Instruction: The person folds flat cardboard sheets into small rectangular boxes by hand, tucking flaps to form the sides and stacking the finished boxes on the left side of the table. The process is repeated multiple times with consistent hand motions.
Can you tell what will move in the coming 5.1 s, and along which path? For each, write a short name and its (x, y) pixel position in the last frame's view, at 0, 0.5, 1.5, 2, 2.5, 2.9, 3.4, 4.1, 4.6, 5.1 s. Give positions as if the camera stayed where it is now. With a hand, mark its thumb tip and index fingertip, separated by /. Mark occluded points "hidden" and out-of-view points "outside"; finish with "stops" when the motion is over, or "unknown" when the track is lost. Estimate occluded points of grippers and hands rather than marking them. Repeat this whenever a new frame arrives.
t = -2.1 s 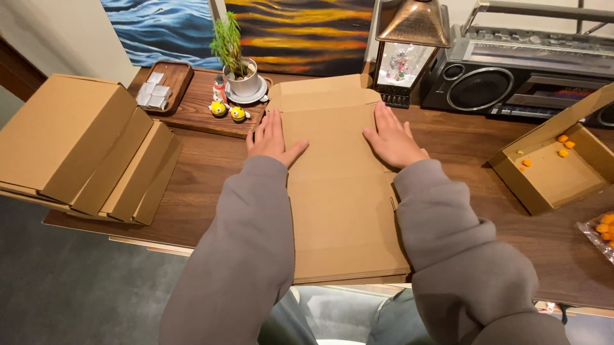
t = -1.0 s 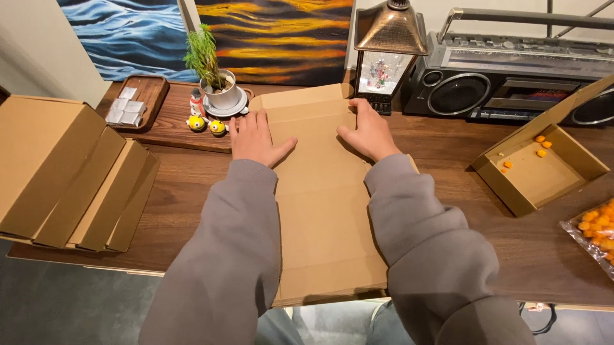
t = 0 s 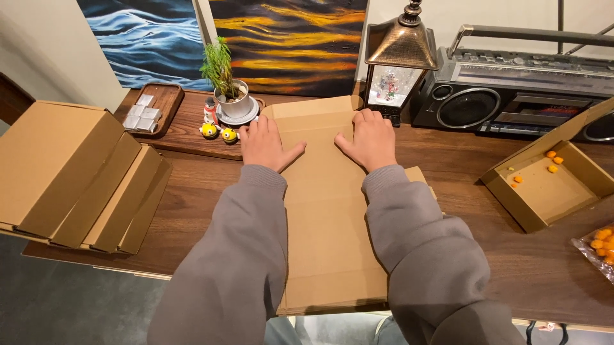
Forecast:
left hand: (308, 143)/(275, 132) (305, 144)/(278, 138) (308, 148)/(308, 132) (308, 154)/(286, 136) (309, 174)/(278, 153) (306, 177)/(285, 172) (300, 206)/(286, 176) (301, 204)/(299, 186) (301, 212)/(318, 172) (323, 239)/(313, 180)
right hand: (340, 135)/(355, 123) (343, 135)/(356, 132) (324, 140)/(317, 132) (351, 138)/(347, 130) (357, 147)/(358, 140) (363, 168)/(364, 166) (363, 184)/(364, 179) (361, 191)/(353, 182) (353, 201)/(325, 175) (347, 200)/(339, 191)

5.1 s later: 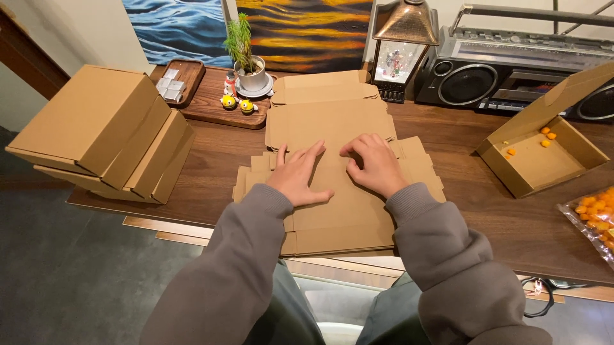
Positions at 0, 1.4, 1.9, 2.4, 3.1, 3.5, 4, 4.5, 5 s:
left hand: (331, 193)/(323, 142) (313, 191)/(327, 170) (310, 200)/(317, 179) (284, 208)/(273, 176) (270, 207)/(269, 195) (273, 183)/(268, 175) (265, 214)/(269, 183) (263, 234)/(269, 182) (307, 250)/(304, 211)
right hand: (353, 163)/(346, 155) (355, 180)/(336, 175) (368, 188)/(359, 173) (393, 192)/(403, 167) (415, 188)/(407, 177) (409, 175)/(410, 172) (418, 199)/(409, 173) (422, 220)/(413, 175) (401, 238)/(396, 219)

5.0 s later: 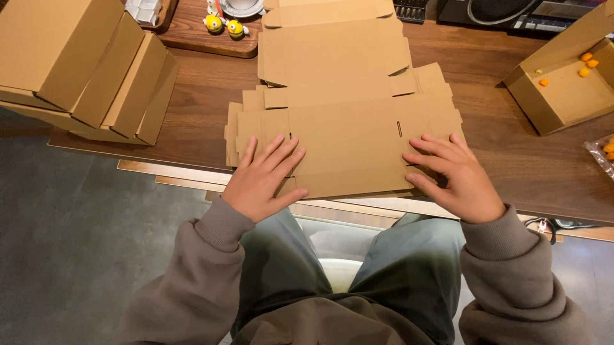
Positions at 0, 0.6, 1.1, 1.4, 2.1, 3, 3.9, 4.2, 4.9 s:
left hand: (307, 192)/(304, 150) (301, 192)/(304, 150) (296, 175)/(302, 149) (297, 179)/(293, 125) (298, 181)/(290, 107) (331, 188)/(325, 143) stops
right hand: (409, 178)/(405, 159) (408, 183)/(403, 156) (403, 170)/(403, 147) (401, 166)/(400, 135) (401, 166)/(395, 81) (354, 91)/(350, 88) (277, 103)/(289, 61) (279, 106)/(292, 61) (314, 103)/(329, 55)

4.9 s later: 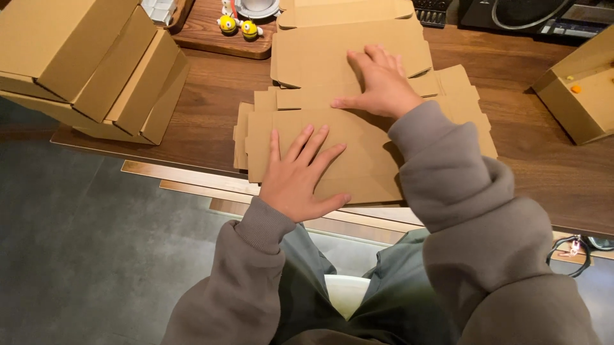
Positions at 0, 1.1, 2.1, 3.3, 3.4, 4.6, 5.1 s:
left hand: (350, 196)/(343, 146) (351, 197)/(342, 145) (320, 199)/(303, 150) (323, 201)/(306, 150) (324, 202)/(306, 148) (304, 162)/(273, 123) (305, 139)/(273, 110)
right hand: (332, 105)/(349, 56) (392, 110)/(409, 50) (312, 182)/(325, 122) (433, 171)/(454, 117) (439, 168)/(445, 133) (428, 138)/(448, 113) (427, 119)/(443, 99)

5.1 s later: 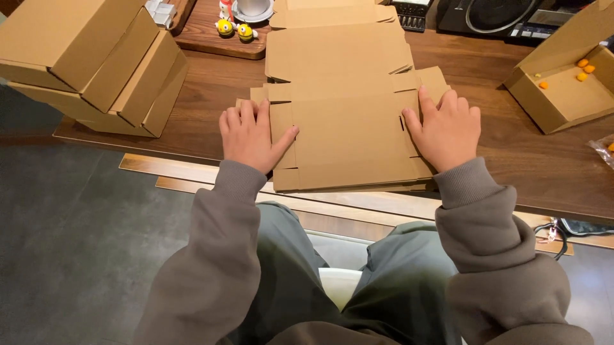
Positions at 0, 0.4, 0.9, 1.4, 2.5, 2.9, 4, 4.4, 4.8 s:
left hand: (296, 129)/(266, 104) (296, 129)/(267, 106) (295, 129)/(267, 103) (288, 57)/(260, 4) (320, 45)/(312, 34) (310, 45)/(298, 34) (311, 37)/(289, 25) (308, 41)/(288, 25) (298, 64)/(279, 31)
right hand: (407, 111)/(421, 93) (323, 180)/(324, 146) (318, 192)/(323, 146) (363, 61)/(367, 35) (349, 40)/(348, 31) (372, 36)/(373, 27) (369, 28)/(379, 21) (369, 28)/(379, 23) (399, 83)/(406, 41)

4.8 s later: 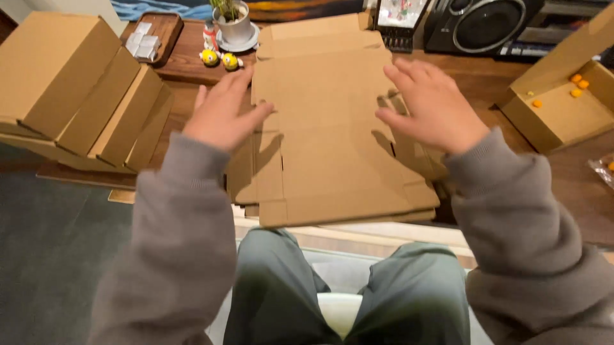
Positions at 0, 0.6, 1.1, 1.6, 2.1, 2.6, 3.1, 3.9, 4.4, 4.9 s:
flat die-cut cardboard sheet: (328, 117) (328, 117) (328, 117) (328, 117) (329, 116) (345, 123) (339, 121) (285, 77) (324, 27) (361, 106)
left hand: (272, 103)/(254, 68) (288, 215)/(278, 179) (285, 212)/(275, 177) (285, 212)/(275, 177) (284, 214)/(274, 177) (231, 206)/(227, 177) (231, 207)/(224, 178) (171, 238)/(167, 186) (254, 234)/(216, 173) (282, 206)/(250, 160)
right hand: (379, 115)/(384, 72) (386, 199)/(387, 172) (389, 197)/(387, 171) (334, 226)/(332, 200) (333, 223)/(329, 204) (342, 224)/(335, 216) (340, 222)/(332, 209) (337, 215)/(332, 198) (492, 194)/(479, 174) (378, 207)/(377, 196)

